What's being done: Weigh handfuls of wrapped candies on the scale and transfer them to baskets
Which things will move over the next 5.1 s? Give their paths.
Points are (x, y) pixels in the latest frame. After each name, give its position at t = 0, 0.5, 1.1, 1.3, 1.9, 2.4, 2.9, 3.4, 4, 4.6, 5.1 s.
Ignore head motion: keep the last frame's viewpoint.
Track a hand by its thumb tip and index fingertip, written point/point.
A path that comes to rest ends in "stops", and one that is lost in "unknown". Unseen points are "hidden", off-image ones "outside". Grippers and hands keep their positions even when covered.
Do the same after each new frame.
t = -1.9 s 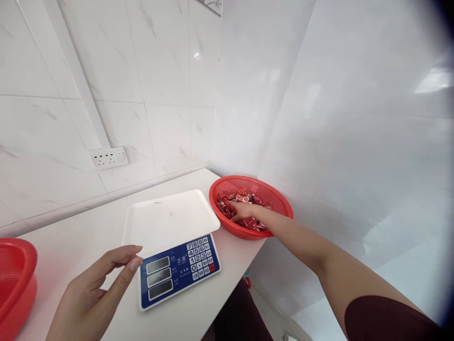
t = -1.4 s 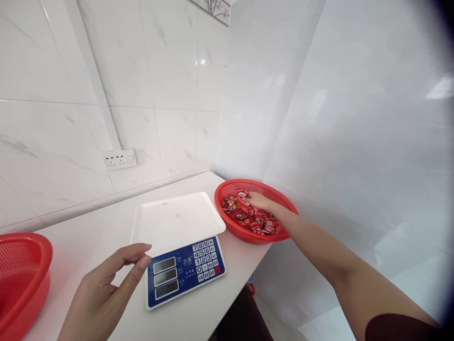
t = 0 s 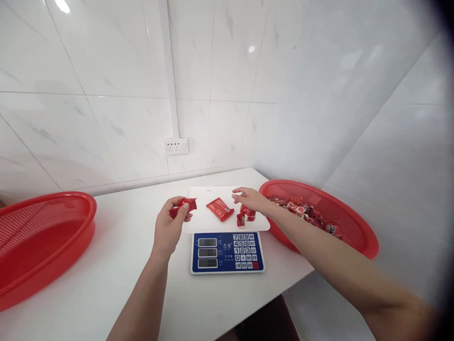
red and white wrapped candies: (184, 206) (187, 207) (207, 219) (202, 218) (185, 208) (186, 214) (201, 209) (197, 210) (191, 210) (295, 213) hidden
red wrapped candy: hidden hidden (239, 229) (242, 224) (275, 242) (286, 265) (267, 241) (222, 217) stops
orange-red candy with yellow lettering: (247, 211) (243, 202) (240, 204) (239, 205) stops
left hand: (188, 202)/(186, 200) (191, 205)/(189, 202) (215, 219)/(215, 213) (206, 214)/(205, 207) (189, 207)/(182, 199) (189, 207)/(184, 207) (198, 214)/(203, 212) (197, 215)/(200, 211) (198, 215)/(194, 209) (229, 246)/(228, 229) (220, 243)/(218, 235)
right hand: (232, 195)/(231, 193) (234, 189)/(234, 189) (220, 215)/(218, 218) (228, 210)/(227, 214) (266, 215)/(260, 215) (276, 236)/(270, 236) (270, 212)/(260, 216) (238, 191)/(237, 186) (269, 249)/(265, 243) (300, 217)/(291, 214) unknown

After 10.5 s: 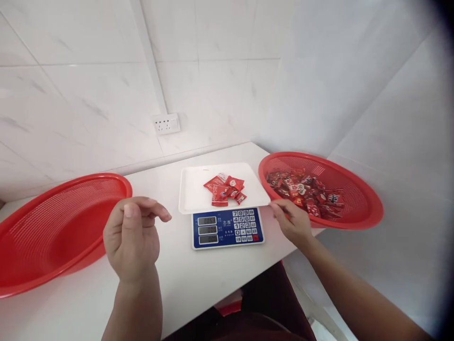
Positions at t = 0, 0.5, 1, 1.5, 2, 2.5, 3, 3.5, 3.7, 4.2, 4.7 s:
red plastic basket: (62, 230) (62, 230) (62, 230) (62, 230) (62, 230) (62, 230) (62, 230) (62, 230) (62, 230) (62, 230) (113, 208)
orange-red candy with yellow lettering: hidden hidden hidden hidden (236, 188) (259, 258) (250, 263) (255, 262) (313, 205) hidden hidden
left hand: (128, 207)/(152, 207) (130, 204)/(157, 203) (217, 201)/(216, 196) (235, 200)/(243, 198) (245, 198)/(246, 202) (256, 252)/(259, 257) (258, 265)/(249, 266) (253, 261)/(249, 275) (236, 245)/(236, 245) (150, 216)/(134, 208) (156, 220)/(148, 222)
right hand: (272, 206)/(268, 208) (269, 210)/(265, 217) (265, 213)/(261, 218) (268, 214)/(262, 218) (268, 214)/(262, 219) (279, 256)/(263, 247) (256, 267)/(258, 278) (263, 263)/(259, 273) (315, 207)/(307, 198) (275, 224)/(269, 221) (269, 223)/(264, 219)

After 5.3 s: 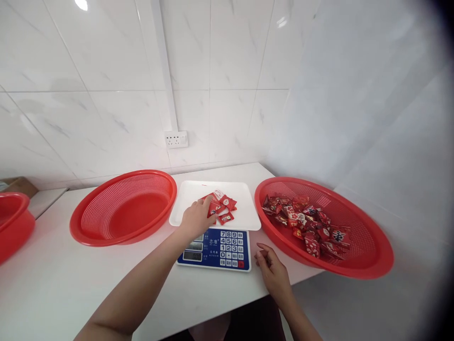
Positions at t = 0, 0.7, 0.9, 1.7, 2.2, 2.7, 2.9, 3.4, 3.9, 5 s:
large flat red candy packet: (207, 199) (211, 200) (206, 192) (130, 228) (130, 228) (130, 228) (130, 228) (130, 228) (130, 228) hidden
red wrapped candy: (211, 212) (146, 210) stops
small dark red candy: (226, 218) (226, 218) (226, 218) (226, 218) (226, 218) (229, 210) (227, 201) (200, 188) hidden hidden
red candy with white circle: (228, 202) (228, 202) (228, 202) (228, 202) (233, 204) (232, 207) (230, 199) (205, 197) (203, 201) hidden
left hand: (216, 214)/(213, 198) (217, 213)/(219, 202) (205, 195)/(206, 189) (210, 198)/(223, 192) (233, 197)/(232, 190) (234, 211)/(232, 206) (231, 204)/(230, 197) (205, 187)/(203, 186) (164, 179)/(161, 180) unknown
right hand: (258, 252)/(256, 245) (256, 254)/(254, 247) (257, 254)/(254, 247) (256, 254)/(253, 247) (256, 255)/(252, 248) (256, 256)/(252, 249) (256, 256)/(252, 250) (256, 256)/(252, 250) (255, 256)/(252, 250) (259, 261)/(251, 256)

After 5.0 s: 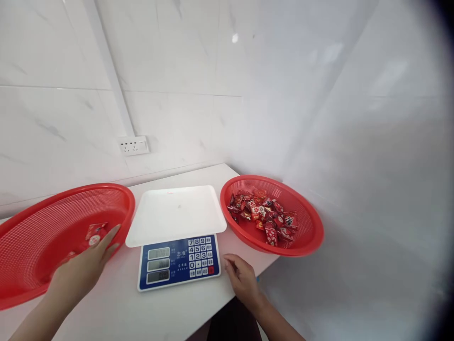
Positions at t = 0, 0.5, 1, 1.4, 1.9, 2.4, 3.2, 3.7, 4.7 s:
maroon candy packet: hidden hidden hidden hidden hidden (209, 187) (165, 212) stops
small orange candy: hidden hidden hidden hidden (256, 204) (229, 211) (182, 223) stops
dark red candy with white label: hidden hidden hidden hidden (262, 210) (226, 203) (189, 217) stops
right hand: (226, 263)/(219, 260) (252, 225)/(247, 207) (249, 214)/(243, 208) (258, 205)/(254, 203) (259, 200)/(255, 201) (221, 191)/(215, 192) (195, 197)/(188, 189) (265, 239)/(255, 217) (268, 226)/(262, 222)

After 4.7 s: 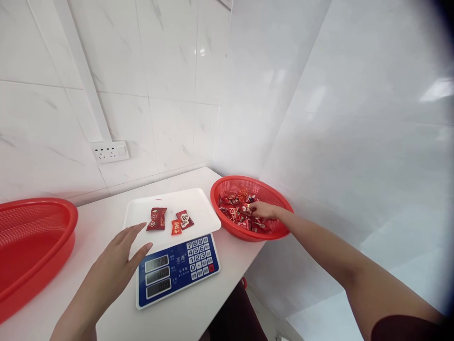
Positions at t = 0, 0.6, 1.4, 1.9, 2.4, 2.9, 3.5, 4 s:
handful of red wrapped candies: (251, 206) (248, 193) (183, 198) (186, 210) (179, 205) (174, 216) stops
left hand: (148, 241)/(145, 224) (146, 241)/(143, 223) (137, 245)/(137, 226) (137, 246)/(137, 226) (137, 247)/(138, 227) (137, 248)/(137, 226) (116, 236)/(119, 224) (126, 236)/(132, 227)
right hand: (254, 218)/(249, 216) (247, 196)/(245, 193) (184, 199)/(185, 198) (185, 197)/(186, 195) (175, 207)/(170, 195) (183, 213)/(175, 210) (218, 241)/(213, 237) (218, 242)/(216, 248)

